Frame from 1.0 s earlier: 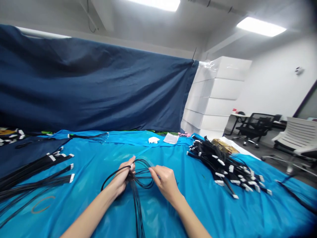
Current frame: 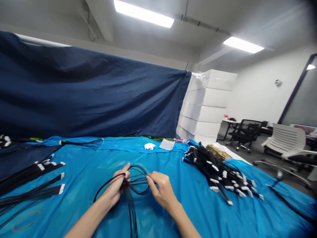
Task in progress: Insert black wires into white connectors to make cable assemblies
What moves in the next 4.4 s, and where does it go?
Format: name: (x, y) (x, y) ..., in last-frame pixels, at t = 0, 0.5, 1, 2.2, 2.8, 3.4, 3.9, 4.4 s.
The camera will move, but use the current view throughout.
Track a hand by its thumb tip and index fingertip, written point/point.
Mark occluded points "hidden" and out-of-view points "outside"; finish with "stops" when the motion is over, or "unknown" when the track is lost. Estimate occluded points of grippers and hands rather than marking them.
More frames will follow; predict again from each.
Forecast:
left hand: (133, 167)/(130, 171) (133, 167)/(126, 176) (133, 166)/(126, 177) (135, 172)/(135, 162) (132, 168)/(130, 166) (133, 164)/(128, 171) (134, 169)/(133, 165) (134, 169)/(135, 162)
right hand: (148, 177)/(145, 182) (152, 176)/(147, 174) (155, 175)/(146, 173) (154, 171)/(151, 169) (151, 178)/(147, 178) (149, 182)/(152, 184) (155, 190)/(150, 187) (153, 198)/(152, 195)

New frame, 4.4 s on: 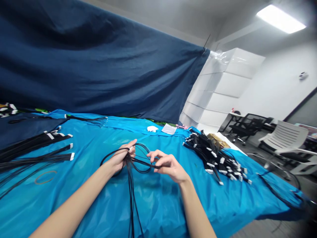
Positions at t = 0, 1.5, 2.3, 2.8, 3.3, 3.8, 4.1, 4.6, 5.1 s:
black wire bundle with white connector: (129, 159) (123, 152) (128, 157) (130, 159) (131, 158) (130, 156) (127, 153) (123, 150) (132, 156)
left hand: (138, 147)/(138, 141) (128, 136)/(122, 143) (135, 137)/(128, 149) (138, 141)/(131, 149) (138, 144)/(132, 146) (135, 144)/(130, 144) (130, 143)/(125, 141) (126, 138)/(122, 138) (135, 138)/(132, 149)
right hand: (157, 172)/(155, 170) (157, 171)/(151, 164) (145, 169)/(141, 170) (149, 160)/(146, 158) (151, 162)/(147, 159) (151, 162)/(149, 157) (153, 157)/(148, 152) (157, 152)/(155, 158) (169, 148)/(163, 151)

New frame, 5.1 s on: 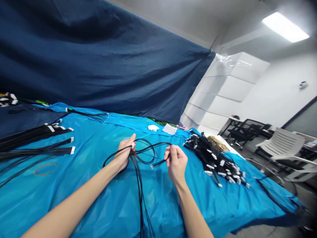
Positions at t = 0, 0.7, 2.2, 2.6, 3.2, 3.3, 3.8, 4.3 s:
black wire bundle with white connector: (134, 153) (133, 153) (131, 153) (136, 159) (140, 163) (141, 165) (141, 164) (135, 156)
left hand: (138, 136)/(134, 147) (138, 137)/(132, 147) (141, 139)/(134, 146) (145, 142)/(137, 151) (150, 147)/(144, 159) (151, 148)/(146, 159) (150, 146)/(142, 158) (140, 141)/(133, 148)
right hand: (172, 147)/(165, 150) (170, 154)/(164, 155) (143, 160)/(139, 155) unknown

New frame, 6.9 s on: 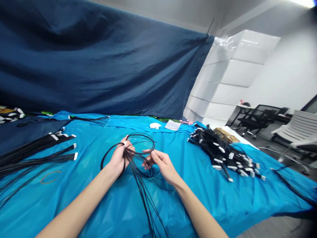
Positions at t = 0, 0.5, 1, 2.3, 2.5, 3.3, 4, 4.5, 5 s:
black wire bundle with white connector: (130, 153) (129, 152) (133, 157) (136, 160) stops
right hand: (152, 152)/(143, 152) (154, 149)/(149, 146) (157, 152)/(153, 148) (148, 160)/(144, 159) (149, 160)/(146, 162) (159, 158)/(163, 146) (162, 165)/(163, 147) (158, 153)/(154, 144) (158, 147)/(153, 144)

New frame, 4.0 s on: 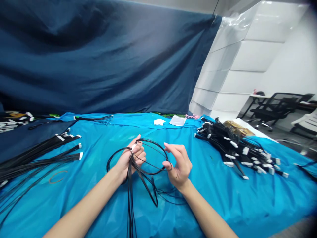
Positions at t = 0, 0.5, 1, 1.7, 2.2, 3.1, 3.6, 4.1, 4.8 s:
black wire bundle with white connector: (134, 161) (134, 158) (136, 160) (140, 162) (137, 159) (141, 157) (142, 160) (145, 163) (146, 164)
left hand: (138, 136)/(133, 152) (140, 138)/(135, 146) (142, 136)/(136, 148) (148, 147)/(143, 152) (145, 144)/(139, 150) (140, 139)/(140, 150) (141, 144)/(141, 150) (146, 147)/(144, 150) (147, 149)/(146, 153)
right hand: (165, 164)/(166, 144) (162, 151)/(157, 142) (161, 145)/(156, 142) (161, 153)/(156, 136) (157, 159)/(153, 137) (161, 144)/(166, 129) (158, 146)/(155, 141) (155, 150)/(150, 146) (155, 149)/(151, 147)

